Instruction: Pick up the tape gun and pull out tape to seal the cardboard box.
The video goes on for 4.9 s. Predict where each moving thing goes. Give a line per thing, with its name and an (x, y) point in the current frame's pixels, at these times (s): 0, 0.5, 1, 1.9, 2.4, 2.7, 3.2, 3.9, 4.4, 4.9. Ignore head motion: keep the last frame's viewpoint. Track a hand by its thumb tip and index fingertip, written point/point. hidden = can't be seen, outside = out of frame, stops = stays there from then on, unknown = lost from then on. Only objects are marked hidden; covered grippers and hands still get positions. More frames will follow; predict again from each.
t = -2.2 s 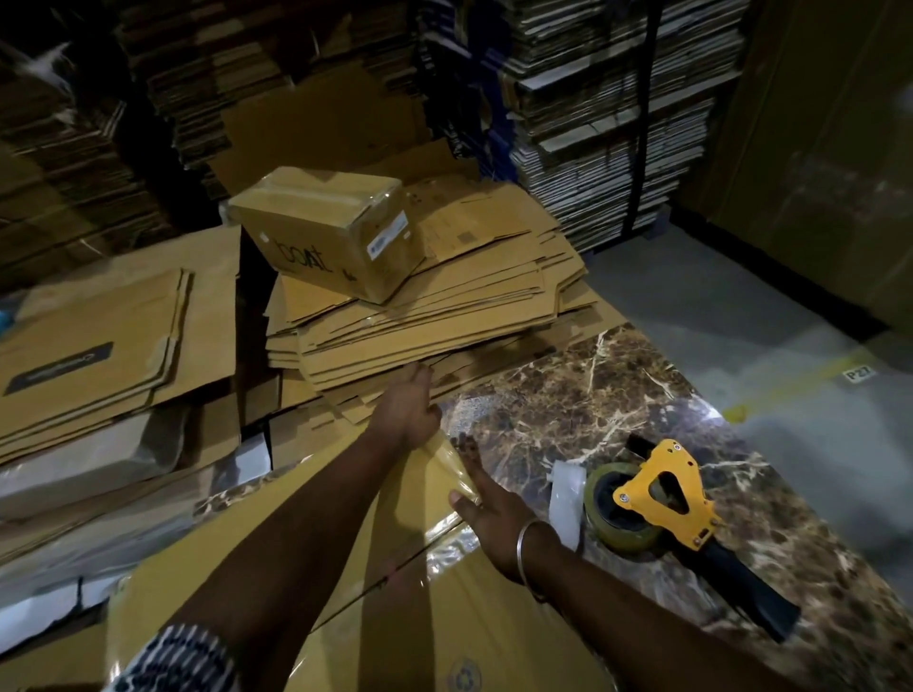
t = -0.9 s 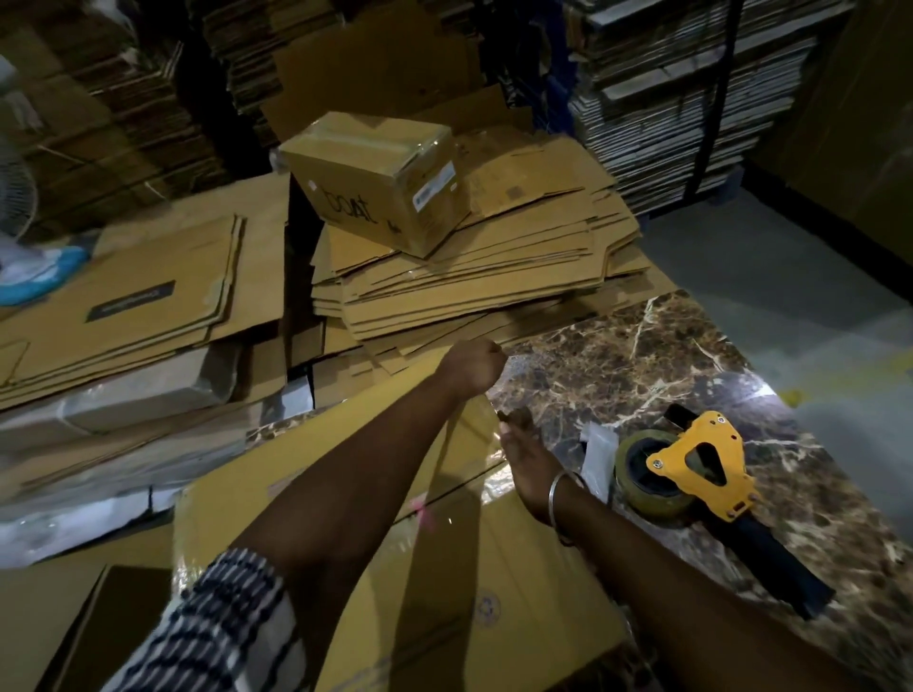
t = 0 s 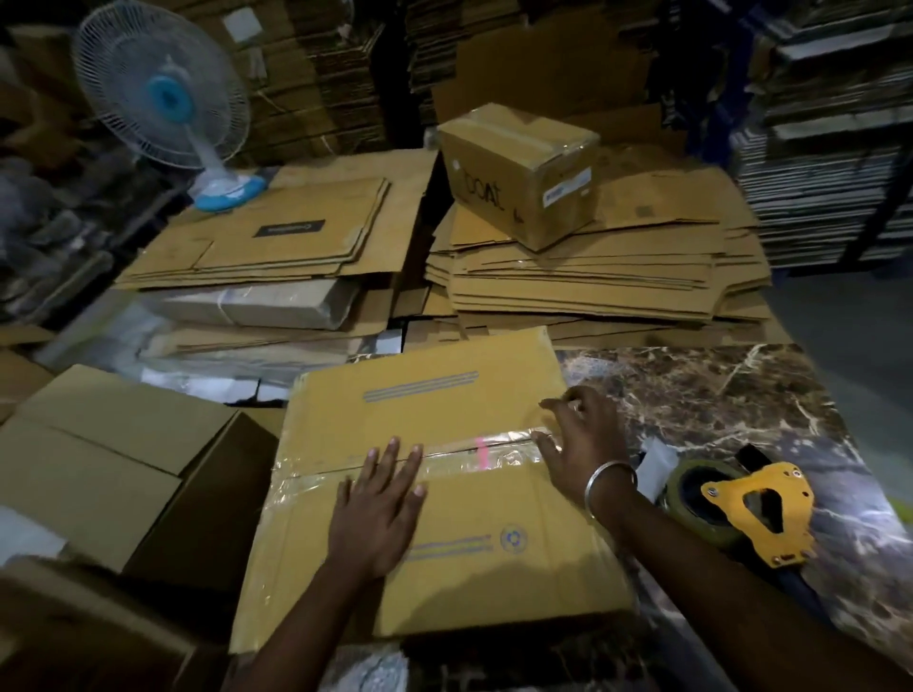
yellow taped cardboard box: (428, 488) (419, 491) (405, 495) (368, 511) (352, 518) (348, 518) (383, 500) (386, 488) (401, 486) (408, 485)
left hand: (418, 488)/(416, 446) (309, 494)/(292, 460) (275, 498)/(273, 461) (246, 543)/(265, 516) (243, 661)/(231, 597) (222, 644)/(233, 592) (282, 487)/(282, 451) (261, 476)/(267, 454) (286, 417)/(300, 405) (289, 386)/(304, 389)
right hand: (540, 436)/(547, 412) (545, 467)/(545, 460) (454, 485)/(480, 453) (292, 555)/(299, 511) (240, 669)/(253, 545) (230, 663)/(260, 537) (258, 566)/(277, 521) (280, 482)/(293, 436) stops

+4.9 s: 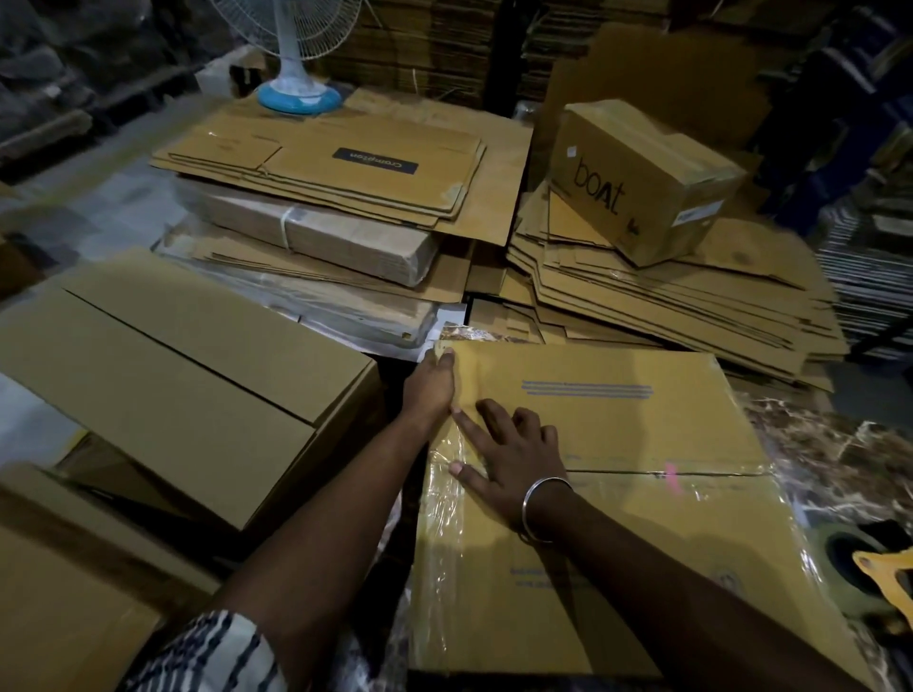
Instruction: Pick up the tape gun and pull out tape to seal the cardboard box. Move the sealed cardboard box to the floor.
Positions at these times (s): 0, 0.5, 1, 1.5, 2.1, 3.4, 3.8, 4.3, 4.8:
yellow taped cardboard box: (599, 497) (601, 497) (600, 500) (583, 504) (596, 521) (887, 517) outside outside outside
left hand: (447, 348)/(447, 354) (408, 348)/(414, 345) (449, 333)/(442, 348) (432, 337)/(427, 353) (398, 456)/(388, 468) (695, 398)/(620, 411) outside outside outside
right hand: (454, 462)/(459, 406) (455, 462)/(460, 405) (454, 463)/(460, 406) (562, 543)/(589, 501) (677, 547)/(665, 486) outside outside outside outside

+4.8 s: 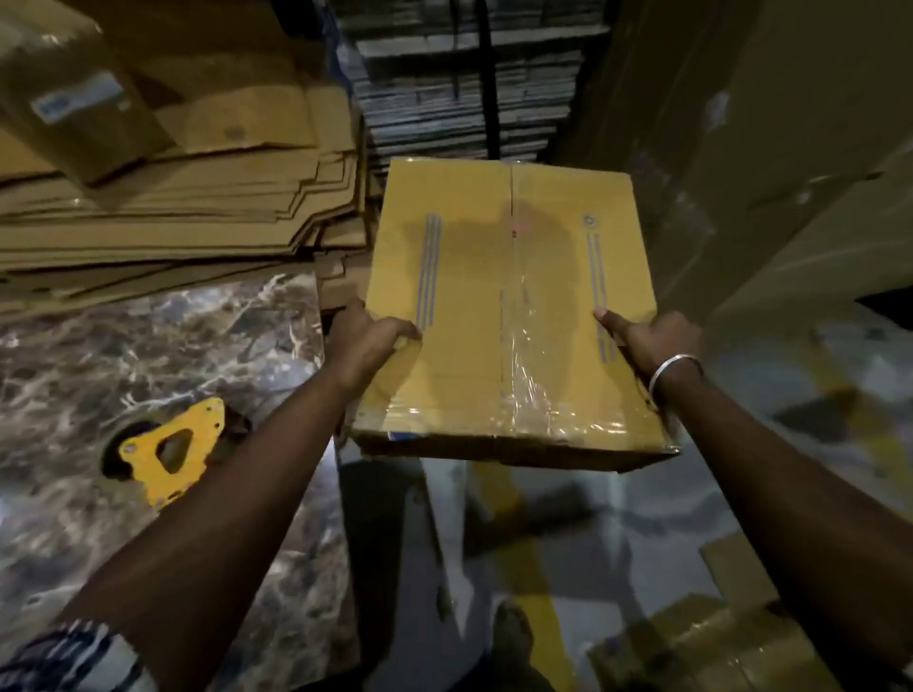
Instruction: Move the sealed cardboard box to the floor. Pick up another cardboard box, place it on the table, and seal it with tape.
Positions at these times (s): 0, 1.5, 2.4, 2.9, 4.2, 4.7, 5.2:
yellow taped cardboard box: (514, 311) (476, 473) (429, 539) hidden hidden hidden hidden
left hand: (425, 324)/(391, 313) (442, 505)/(430, 498) (299, 368)/(303, 346) outside outside outside outside
right hand: (595, 304)/(624, 328) (519, 495)/(534, 484) (352, 368)/(358, 371) outside outside outside outside

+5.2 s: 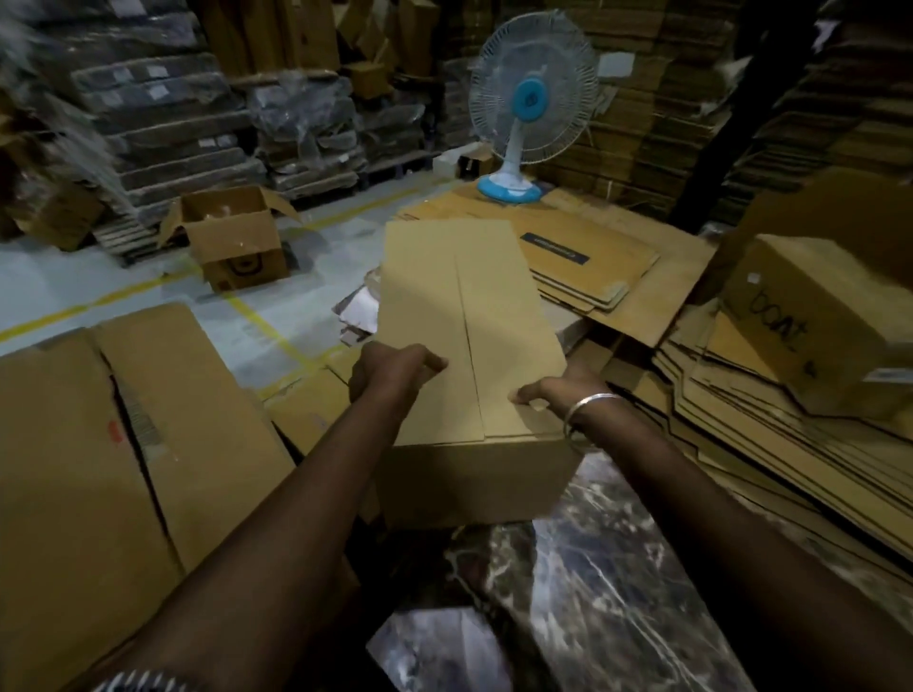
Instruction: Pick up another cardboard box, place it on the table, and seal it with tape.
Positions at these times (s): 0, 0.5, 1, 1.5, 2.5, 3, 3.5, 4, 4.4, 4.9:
long plain cardboard box: (468, 360) (794, 599) outside outside outside outside outside outside stops
left hand: (444, 356)/(406, 368) (711, 559)/(655, 542) outside/(745, 564) (811, 646)/(734, 532) (896, 639)/(880, 574) (888, 638)/(878, 577) outside/(896, 597) outside/(906, 607) (882, 599)/(872, 538) (909, 618)/(884, 558)
right hand: (505, 398)/(540, 367) (803, 666)/(881, 615) outside outside outside outside outside outside outside unknown

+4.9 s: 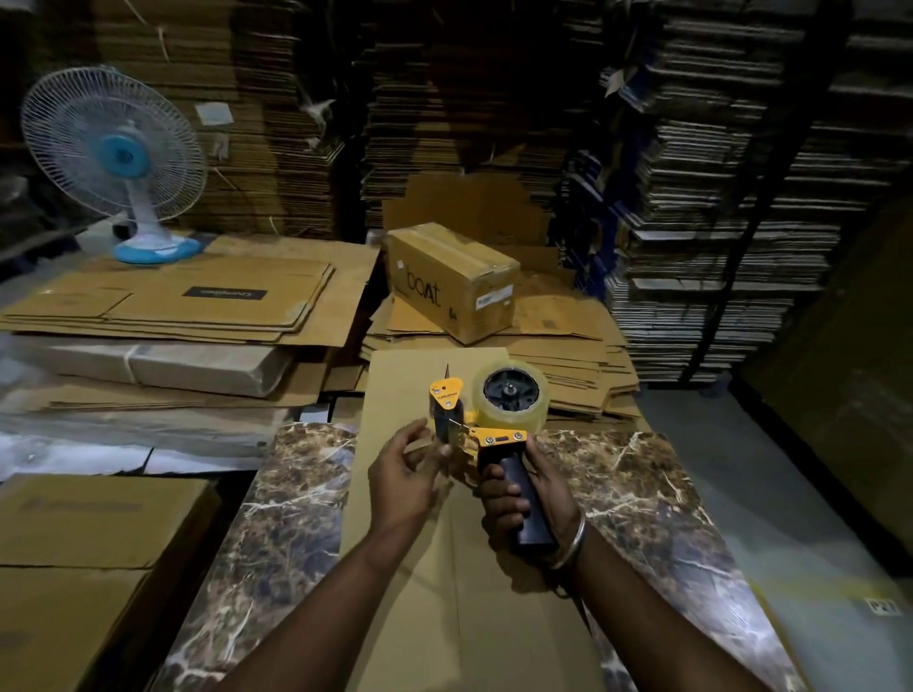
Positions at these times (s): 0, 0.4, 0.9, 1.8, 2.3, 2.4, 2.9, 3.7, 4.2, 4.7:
yellow and black tape gun: hidden hidden hidden (501, 392) (470, 387) (469, 387) (475, 392) (460, 385) (435, 364) (436, 357)
left hand: (447, 449)/(429, 421) (433, 448)/(435, 436) (429, 452)/(434, 442) (417, 494)/(403, 466) (443, 441)/(419, 423) (454, 431)/(417, 418) (446, 424)/(431, 409) (390, 406)/(404, 428) (419, 393)/(452, 455) (413, 382)/(422, 394)

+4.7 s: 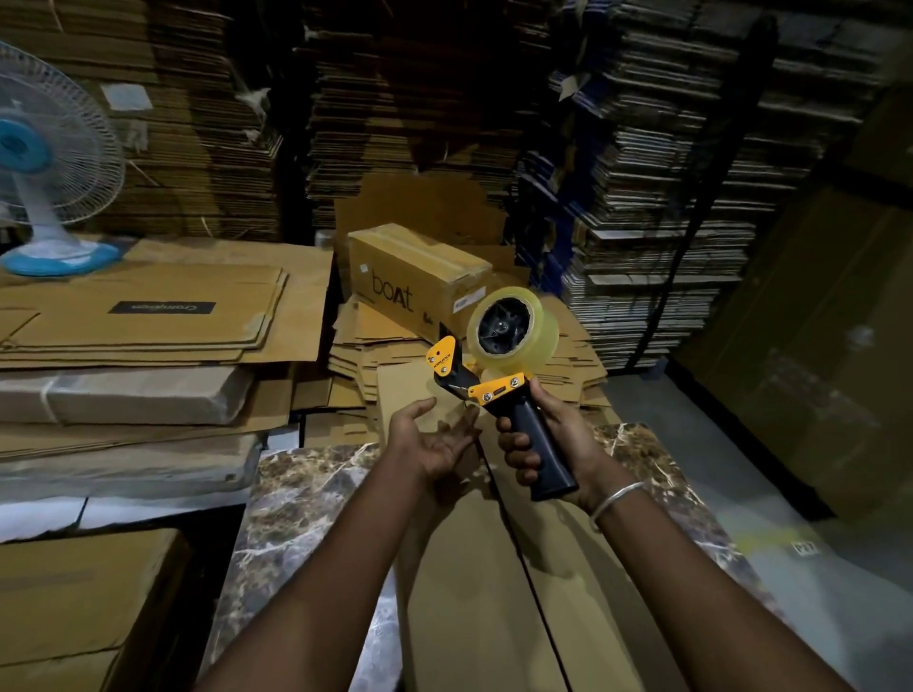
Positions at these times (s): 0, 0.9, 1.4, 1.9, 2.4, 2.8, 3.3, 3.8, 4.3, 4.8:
long plain cardboard box: (514, 542) (514, 542) (514, 542) (481, 468) (482, 470) (479, 472) (480, 501) (488, 517) (495, 516) (495, 489)
yellow and black tape gun: (502, 380) (519, 373) (515, 376) (503, 375) (495, 375) (490, 374) (488, 404) (499, 449) (501, 437) (508, 433)
left hand: (448, 402)/(455, 414) (460, 374)/(458, 377) (452, 360)/(452, 363) (454, 343)/(455, 352) (455, 351)/(446, 362) (448, 355)/(446, 366) (447, 365)/(443, 373) (457, 363)/(455, 353) (463, 398)/(468, 374) (458, 387)/(462, 359)
right hand: (527, 379)/(505, 429) (535, 381)/(508, 425) (526, 387)/(500, 427) (509, 383)/(490, 426) (501, 379)/(486, 423) (498, 380)/(483, 423) (495, 408)/(484, 452) (511, 457)/(502, 512) (511, 441)/(503, 494) (529, 441)/(528, 492)

